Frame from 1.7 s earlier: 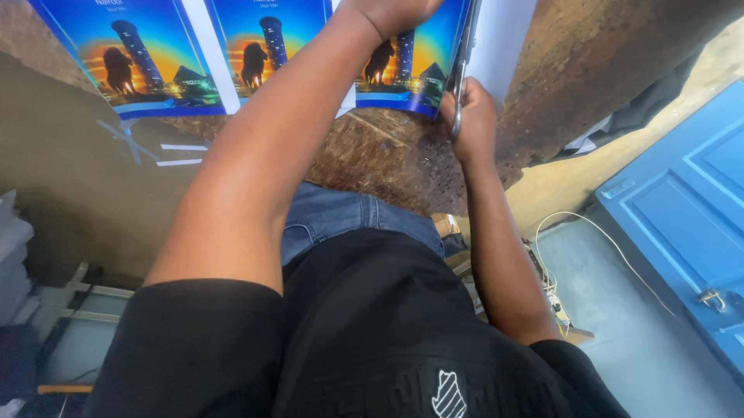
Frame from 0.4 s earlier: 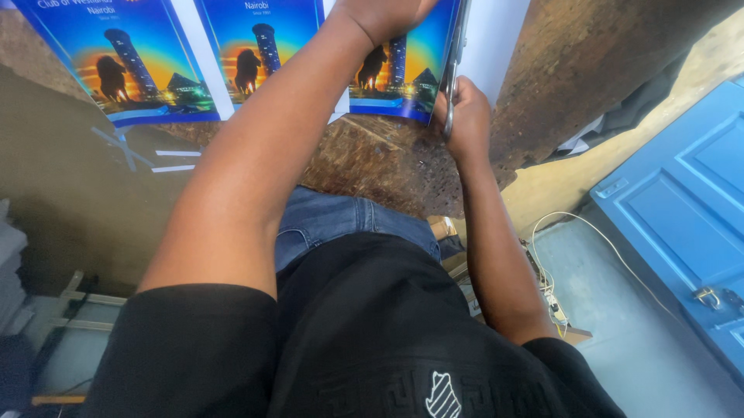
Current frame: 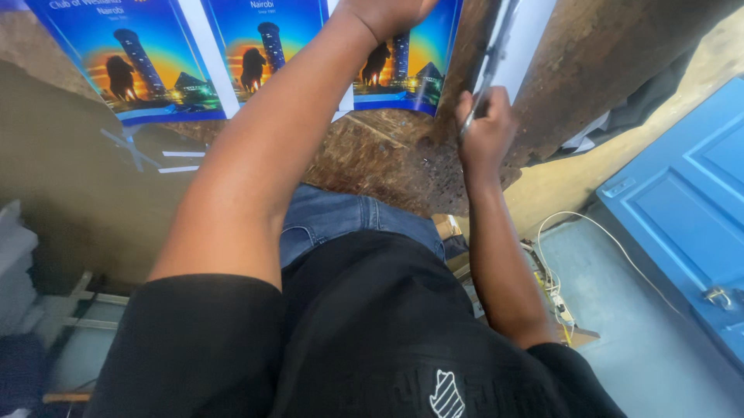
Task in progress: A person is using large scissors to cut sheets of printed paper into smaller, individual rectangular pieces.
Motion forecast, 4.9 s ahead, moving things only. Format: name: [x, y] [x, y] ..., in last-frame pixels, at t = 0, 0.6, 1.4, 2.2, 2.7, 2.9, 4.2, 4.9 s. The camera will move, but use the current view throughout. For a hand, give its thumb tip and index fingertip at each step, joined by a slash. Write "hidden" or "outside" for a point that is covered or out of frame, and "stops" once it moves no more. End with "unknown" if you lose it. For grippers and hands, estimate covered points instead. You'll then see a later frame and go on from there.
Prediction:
large metal scissors: [493, 58] [464, 65] [379, 233] [383, 144] [446, 189] [428, 188] [418, 150] [417, 154]
printed sheet of Rotary designs: hidden [286, 101] [294, 124] [294, 124] [377, 85] [397, 93] [401, 102] [398, 100]
wide white paper offcut: [523, 46] [526, 55] [384, 186] hidden hidden hidden hidden hidden
right hand: [466, 98]/[476, 109] [486, 102]/[503, 66] [401, 232]/[404, 229] [380, 184]/[394, 161] [436, 231]/[438, 227] [421, 226]/[421, 224] [397, 185]/[401, 189] [396, 183]/[400, 190]

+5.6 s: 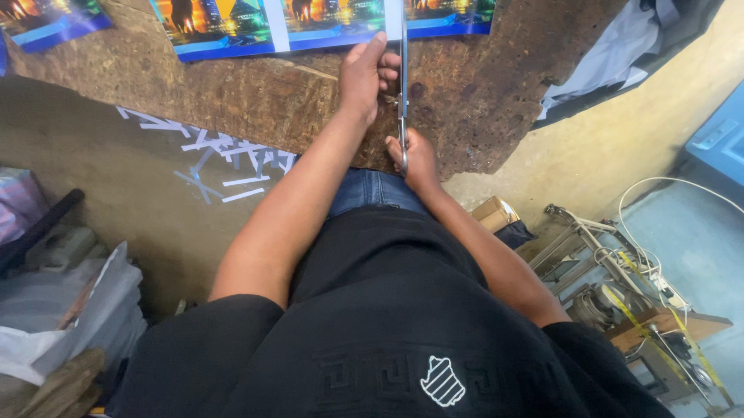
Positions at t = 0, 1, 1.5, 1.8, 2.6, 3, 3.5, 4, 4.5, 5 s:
large metal scissors: [403, 104] [403, 90] [404, 73] [403, 71] [401, 59] [402, 54] [401, 39] [400, 35] [399, 23] [399, 11]
left hand: [383, 37]/[389, 47] [382, 41]/[384, 55] [381, 40]/[382, 61] [381, 39]/[378, 61] [377, 42]/[374, 70] [361, 35]/[371, 41] [359, 38]/[362, 63] stops
right hand: [389, 138]/[397, 149] [388, 123]/[395, 133] [388, 108]/[395, 115] [387, 108]/[394, 114] [388, 95]/[390, 100] [386, 94]/[393, 101] [388, 79]/[394, 85] [386, 72]/[390, 77] [389, 64]/[393, 71] [380, 39]/[389, 50]

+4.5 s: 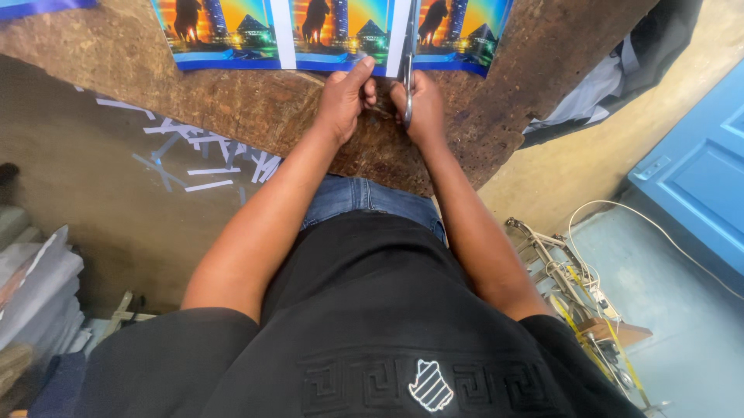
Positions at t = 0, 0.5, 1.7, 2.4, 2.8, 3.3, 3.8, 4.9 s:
large metal scissors: [410, 49] [413, 38] [413, 22] [419, 53] [392, 120] [389, 109] [389, 108] [388, 95]
printed sheet of Rotary designs: [339, 33] [342, 24] [339, 8] [265, 6] [270, 20] stops
left hand: [371, 59]/[370, 90] [371, 59]/[373, 88] [371, 59]/[374, 89] [365, 40]/[371, 69] [371, 32]/[374, 65] [369, 34]/[376, 66] stops
right hand: [396, 86]/[399, 93] [391, 61]/[398, 73] [397, 51]/[400, 62] [398, 85]/[400, 92] [381, 165]/[386, 164] [376, 148]/[381, 150] [376, 146]/[382, 152] [373, 129]/[379, 135]

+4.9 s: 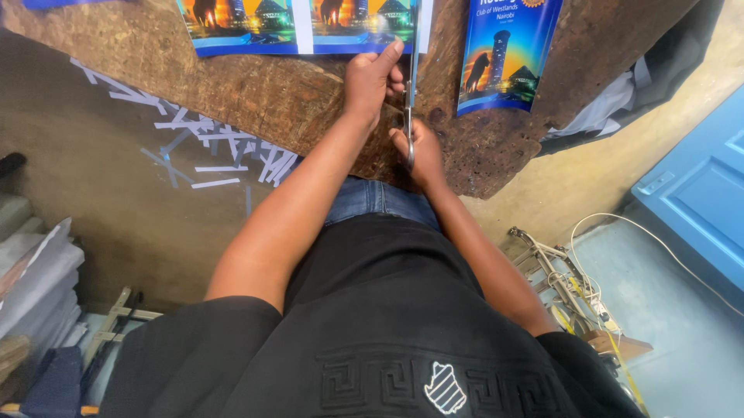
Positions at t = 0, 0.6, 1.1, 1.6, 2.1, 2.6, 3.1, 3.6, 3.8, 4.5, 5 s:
large metal scissors: [410, 99] [409, 96] [411, 79] [409, 73] [410, 61] [409, 57] [410, 42] [409, 39] [410, 38] [410, 29] [410, 21]
left hand: [399, 43]/[399, 72] [399, 44]/[397, 74] [399, 46]/[390, 77] [395, 45]/[388, 77] [368, 40]/[370, 76] [366, 43]/[369, 80] [365, 46]/[367, 82] stops
right hand: [393, 132]/[399, 138] [392, 132]/[399, 140] [391, 112]/[394, 115] [389, 110]/[398, 121] [383, 91]/[391, 100] [381, 87]/[394, 104] [383, 63]/[392, 79] [380, 62]/[394, 82] [382, 57]/[395, 80] [379, 40]/[398, 69] [379, 37]/[396, 69]

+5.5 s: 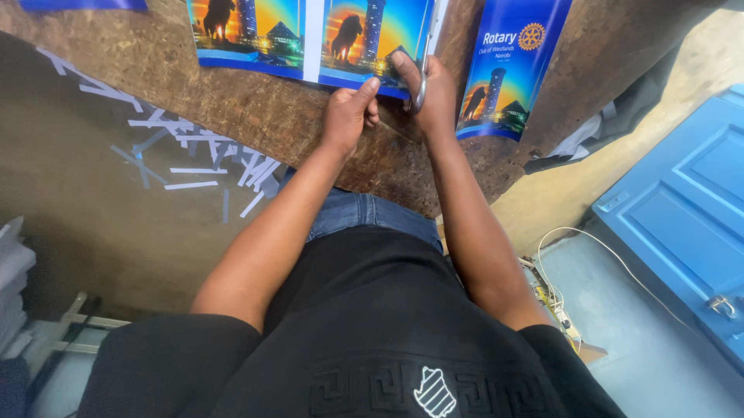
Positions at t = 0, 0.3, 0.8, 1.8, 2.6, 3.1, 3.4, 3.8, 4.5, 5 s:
large metal scissors: [428, 49] [436, 52] [438, 171] [331, 154] [319, 122] [314, 113] stops
printed sheet of Rotary designs: [314, 39] [314, 36] [318, 17] outside [315, 5] [321, 17] [318, 17] [318, 18] [318, 13] [318, 11]
narrow white paper strip: [439, 28] [435, 43] [427, 66] stops
left hand: [375, 78]/[376, 112] [375, 76]/[377, 110] [342, 64]/[348, 73] [315, 38]/[315, 46] [291, 28]/[291, 40] [298, 36]/[298, 47] [296, 35]/[296, 45] stops
right hand: [395, 54]/[412, 80] [410, 74]/[416, 105] [422, 200]/[426, 212] [317, 193]/[325, 206] [296, 156]/[303, 168] [288, 145]/[299, 154] stops

